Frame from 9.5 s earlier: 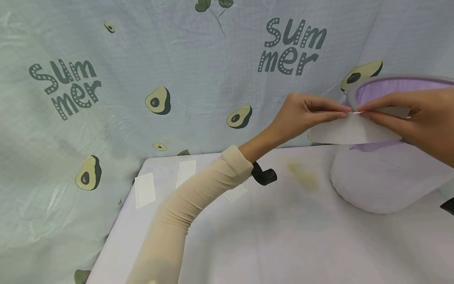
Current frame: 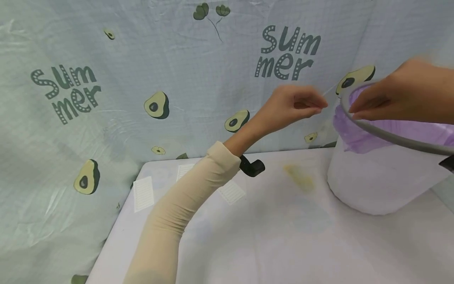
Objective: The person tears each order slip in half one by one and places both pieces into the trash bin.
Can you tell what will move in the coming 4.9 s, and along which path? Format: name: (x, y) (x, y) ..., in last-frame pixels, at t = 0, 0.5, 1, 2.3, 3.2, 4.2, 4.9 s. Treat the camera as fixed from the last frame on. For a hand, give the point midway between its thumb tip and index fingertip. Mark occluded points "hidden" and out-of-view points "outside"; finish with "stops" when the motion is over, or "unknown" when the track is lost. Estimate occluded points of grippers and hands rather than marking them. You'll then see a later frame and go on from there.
white paper order slip: (231, 190) (231, 190) (231, 190) (231, 190) (231, 190) (221, 186) (220, 186)
left hand: (321, 110) (291, 119) (272, 131) (230, 166) (217, 181) (216, 188) (215, 188)
right hand: (355, 117) (316, 134) (294, 154) (247, 189) (230, 188) (224, 198) (224, 198)

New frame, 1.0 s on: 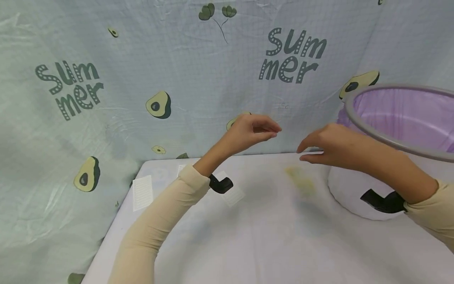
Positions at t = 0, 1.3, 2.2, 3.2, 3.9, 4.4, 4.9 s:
white paper order slip: (229, 191) (229, 191) (229, 191) (223, 189) (222, 188) (221, 183) (228, 182)
left hand: (275, 134) (232, 168) (218, 182) (216, 189) (216, 189) (217, 188) (225, 182)
right hand: (296, 158) (248, 191) (230, 189) (224, 200) (224, 199) (224, 187) (234, 184)

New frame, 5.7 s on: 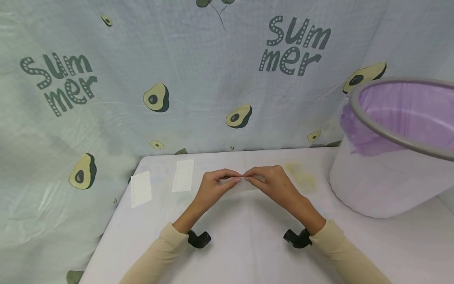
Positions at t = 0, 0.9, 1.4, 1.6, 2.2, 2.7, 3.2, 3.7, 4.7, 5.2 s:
white paper order slip: (243, 184) (247, 182) (250, 183) (251, 184) (256, 185) (263, 184) (270, 181) (276, 179) (285, 175) (296, 170)
left hand: (238, 178) (242, 176) (245, 177) (246, 178) (252, 178) (258, 176) (265, 173) (270, 171) (279, 166) (290, 161)
right hand: (241, 178) (246, 177) (248, 178) (249, 179) (255, 180) (262, 177) (269, 174) (275, 171) (285, 167) (299, 161)

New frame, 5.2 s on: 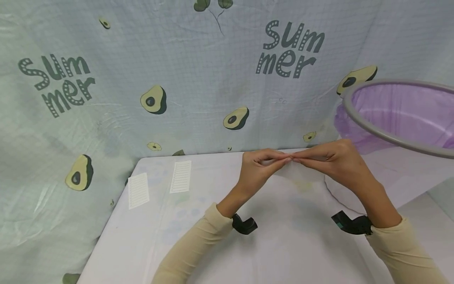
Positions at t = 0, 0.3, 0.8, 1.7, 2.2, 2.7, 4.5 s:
white paper order slip: (292, 170) (301, 169) (313, 162) (323, 151) (346, 140) (359, 123) (373, 94)
left hand: (286, 161) (294, 160) (304, 150) (315, 131) (333, 124) (337, 109) (353, 75)
right hand: (295, 161) (302, 159) (315, 151) (329, 134) (358, 122) (379, 104) (396, 82)

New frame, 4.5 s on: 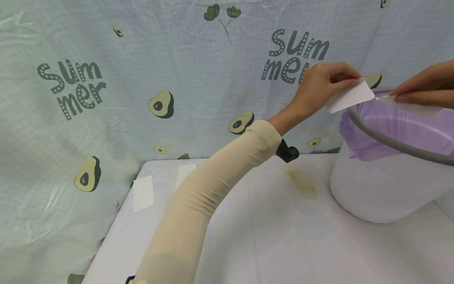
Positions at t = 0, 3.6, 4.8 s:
white paper order slip: (376, 99) (408, 110) (435, 116)
left hand: (357, 80) (399, 104) (442, 109)

